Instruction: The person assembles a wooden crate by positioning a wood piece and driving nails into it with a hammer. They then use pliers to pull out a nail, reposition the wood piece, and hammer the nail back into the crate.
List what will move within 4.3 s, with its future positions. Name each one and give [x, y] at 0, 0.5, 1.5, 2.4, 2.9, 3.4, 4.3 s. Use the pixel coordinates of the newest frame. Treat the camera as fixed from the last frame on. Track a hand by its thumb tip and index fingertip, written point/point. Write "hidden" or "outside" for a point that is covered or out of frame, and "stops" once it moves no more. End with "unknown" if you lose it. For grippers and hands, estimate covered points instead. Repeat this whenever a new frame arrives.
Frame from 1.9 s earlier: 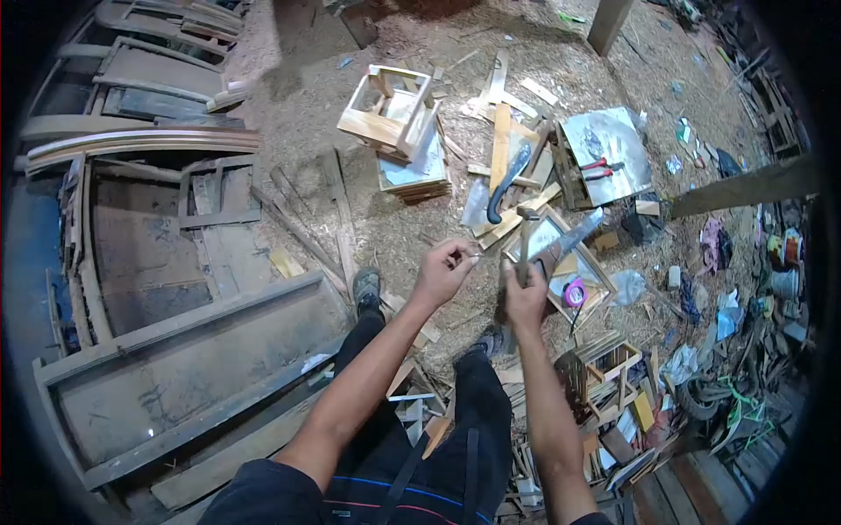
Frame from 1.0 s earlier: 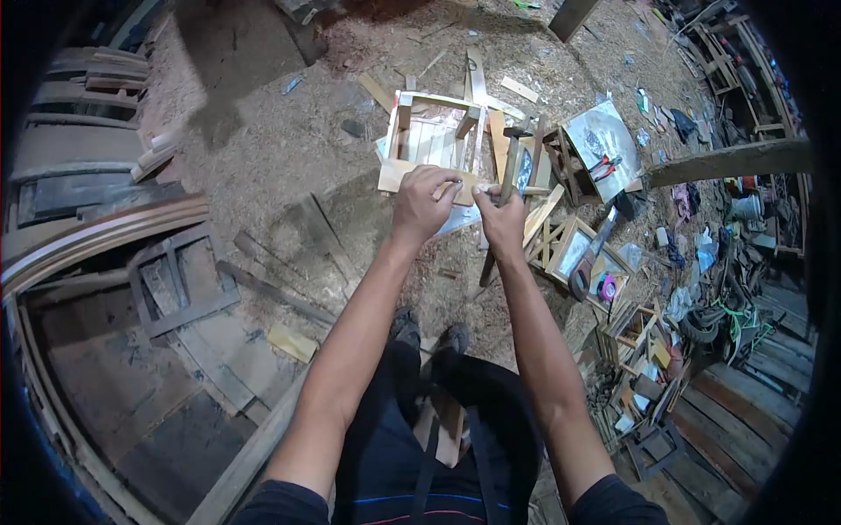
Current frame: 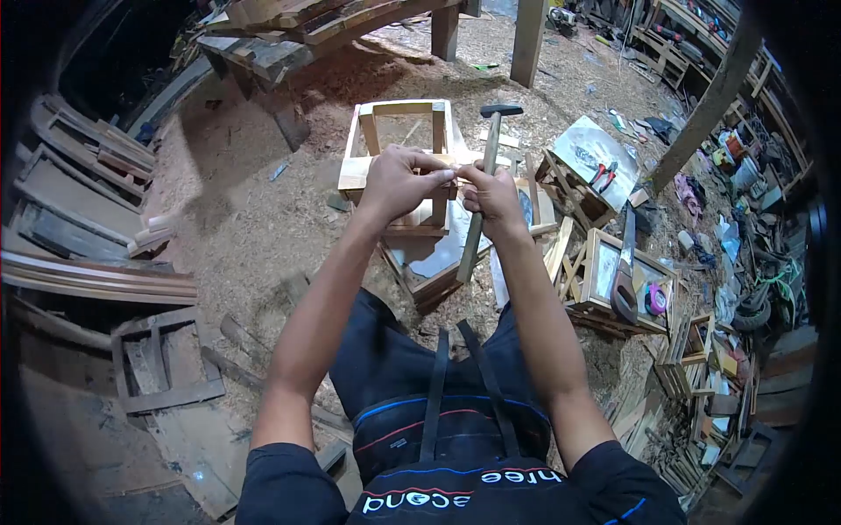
hammer with wooden handle: [485, 181] [485, 182] [495, 180] [510, 186] [524, 189] [481, 191] [517, 190]
left hand: [449, 174]/[445, 169] [450, 176]/[445, 169] [456, 180]/[449, 174] [455, 181]/[449, 171] [454, 182]/[448, 176] [448, 190]/[447, 159] [461, 192]/[433, 145]
right hand: [455, 166]/[472, 166] [456, 164]/[468, 169] [468, 166]/[472, 167] [525, 231]/[517, 195] [534, 225]/[531, 191] [456, 202]/[471, 179] [527, 216]/[530, 177]

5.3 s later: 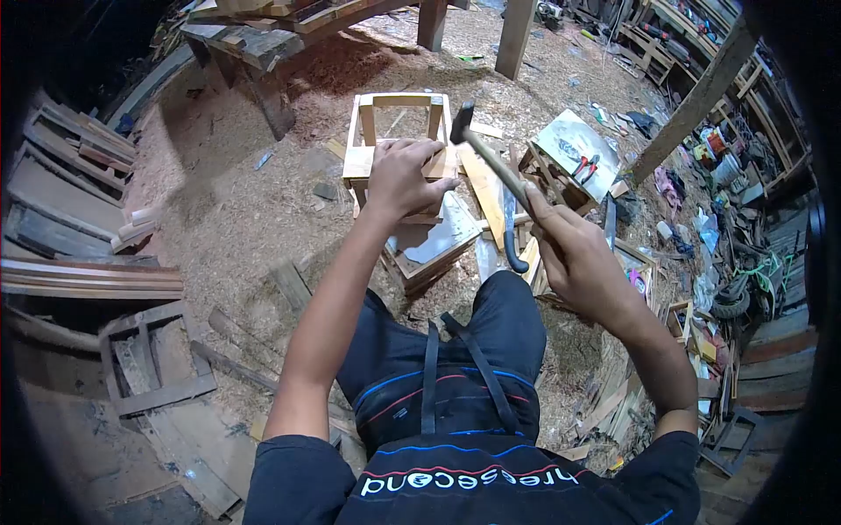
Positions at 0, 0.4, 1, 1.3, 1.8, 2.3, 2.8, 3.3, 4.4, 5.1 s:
hammer with wooden handle: [511, 181] [507, 205] [511, 201] [508, 201] [507, 202] [507, 188] [497, 194] [509, 182] [506, 215] [481, 169]
left hand: [456, 185]/[440, 146] [457, 185]/[440, 147] [457, 182]/[437, 146] [456, 180]/[438, 144] [456, 181]/[439, 143] [459, 183]/[443, 144] [458, 181]/[425, 127] [456, 183]/[439, 151] [439, 183]/[452, 168] [451, 173]/[448, 165]
right hand: [541, 240]/[529, 185] [538, 255]/[526, 202] [533, 256]/[527, 205] [536, 256]/[523, 202] [534, 255]/[525, 202] [541, 245]/[525, 195] [551, 258]/[523, 203] [540, 237]/[528, 189] [522, 263]/[524, 219] [462, 183]/[471, 167]

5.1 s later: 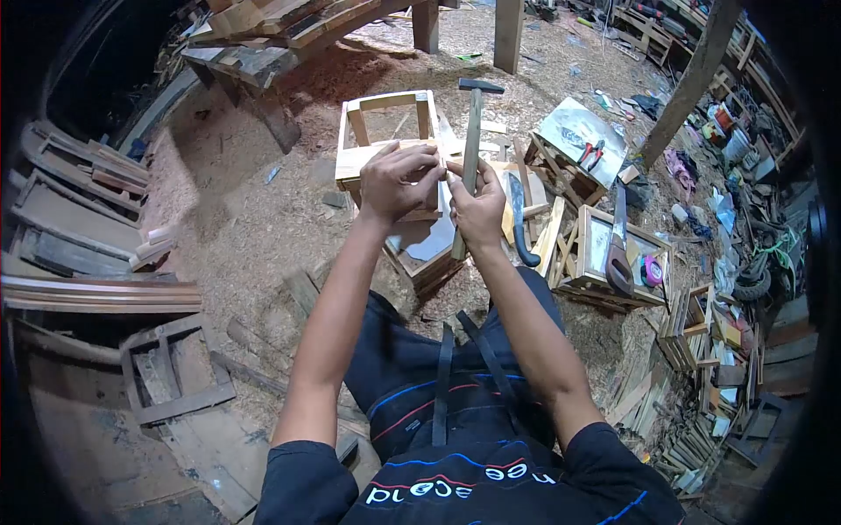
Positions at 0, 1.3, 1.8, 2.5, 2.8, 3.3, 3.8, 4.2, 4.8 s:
hammer with wooden handle: [470, 160] [494, 174] [490, 174] [490, 172] [492, 158] [496, 151] [489, 169] [493, 175] [490, 140]
left hand: [439, 167]/[435, 159] [433, 176]/[443, 164] [433, 176]/[441, 164] [438, 174]/[441, 164] [439, 174]/[441, 164] [440, 172]/[441, 163] [440, 167]/[427, 134] [444, 172]/[427, 141] [445, 172]/[427, 147]
right hand: [452, 175]/[461, 160] [533, 235]/[520, 184] [531, 227]/[515, 181] [531, 230]/[511, 181] [531, 224]/[512, 175] [535, 222]/[515, 172] [530, 227]/[513, 177] [536, 230]/[516, 182] [534, 210]/[517, 154]

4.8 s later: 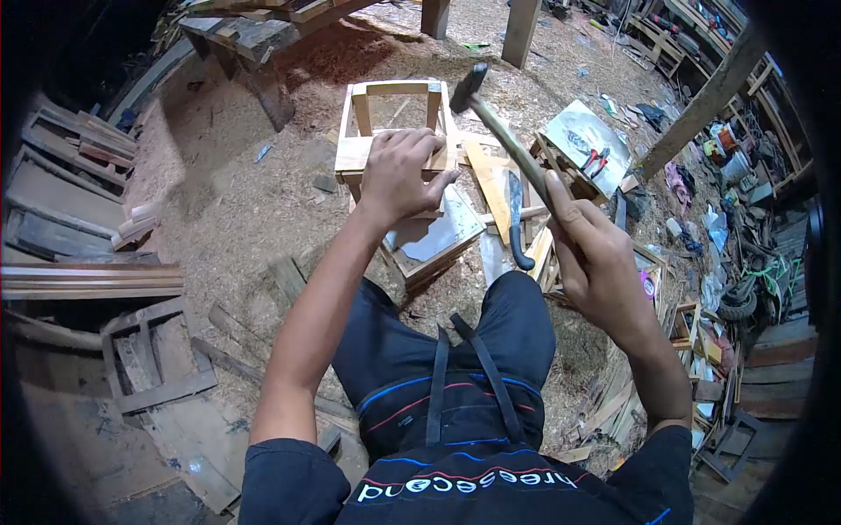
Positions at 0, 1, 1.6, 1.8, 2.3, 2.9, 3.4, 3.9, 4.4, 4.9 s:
hammer with wooden handle: [520, 155] [511, 181] [520, 171] [524, 156] [519, 170] [521, 197] [520, 205] [512, 196] [508, 187] [513, 196]
right hand: [557, 237]/[549, 175] [552, 239]/[537, 185] [559, 243]/[546, 189] [556, 237]/[541, 180] [553, 245]/[538, 191] [552, 259]/[545, 208] [545, 263]/[542, 210] [548, 248]/[532, 195] [546, 261]/[535, 203] [548, 257]/[531, 203]

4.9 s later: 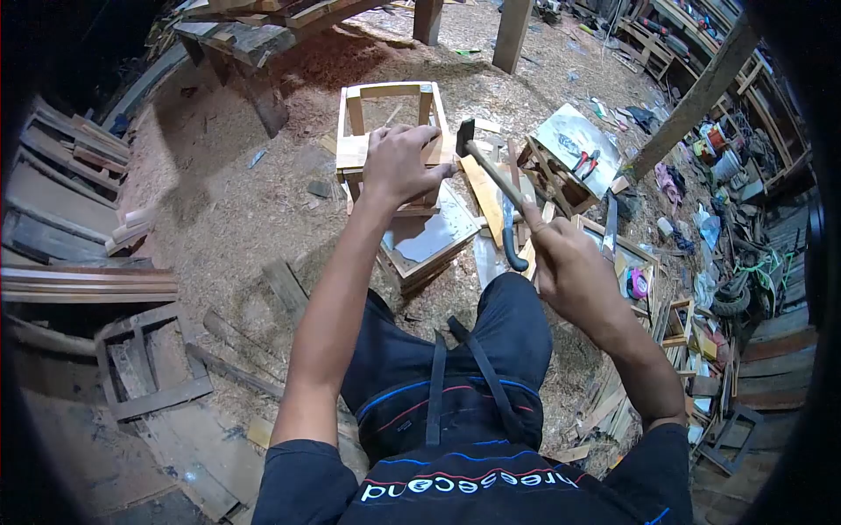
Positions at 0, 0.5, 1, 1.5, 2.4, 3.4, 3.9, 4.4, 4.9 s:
hammer with wooden handle: [509, 193] [508, 185] [506, 170] [506, 178] [466, 212] [468, 209] [504, 198] [522, 167] [510, 167]
left hand: [452, 168]/[434, 135] [455, 172]/[435, 131] [453, 171]/[436, 131] [454, 170]/[435, 132] [438, 171]/[420, 119] [452, 168]/[419, 115] [453, 166]/[424, 134] stops
right hand: [544, 252]/[527, 200] [540, 253]/[526, 198] [536, 248]/[527, 190] [538, 256]/[526, 196] [507, 298]/[489, 240] [499, 294]/[482, 238] [529, 273]/[522, 218] [549, 264]/[541, 203] [543, 263]/[530, 204]

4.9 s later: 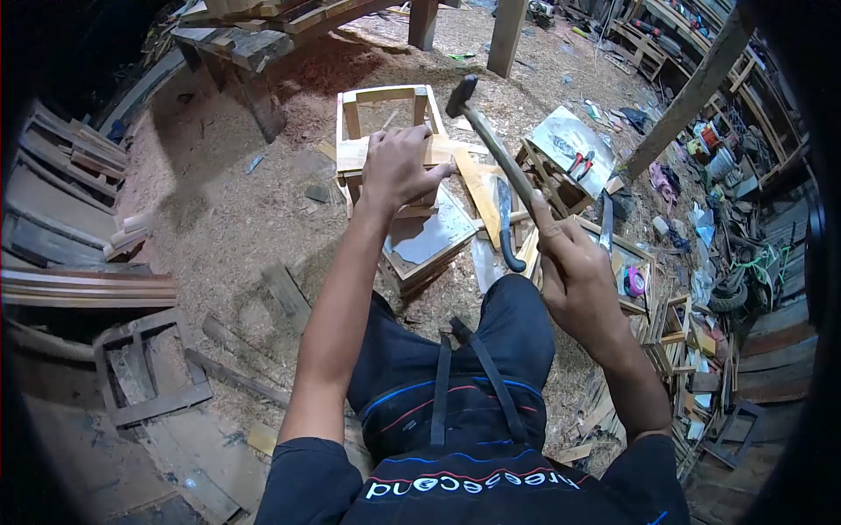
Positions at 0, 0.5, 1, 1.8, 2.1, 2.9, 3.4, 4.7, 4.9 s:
hammer with wooden handle: [509, 165] [503, 193] [509, 171] [502, 190] [495, 193] [512, 190] [502, 178] [502, 183] [505, 175]
right hand: [542, 258]/[529, 200] [541, 264]/[524, 211] [554, 245]/[543, 185] [543, 249]/[531, 195] [536, 263]/[520, 211] [548, 262]/[542, 212] [545, 256]/[529, 203] stops

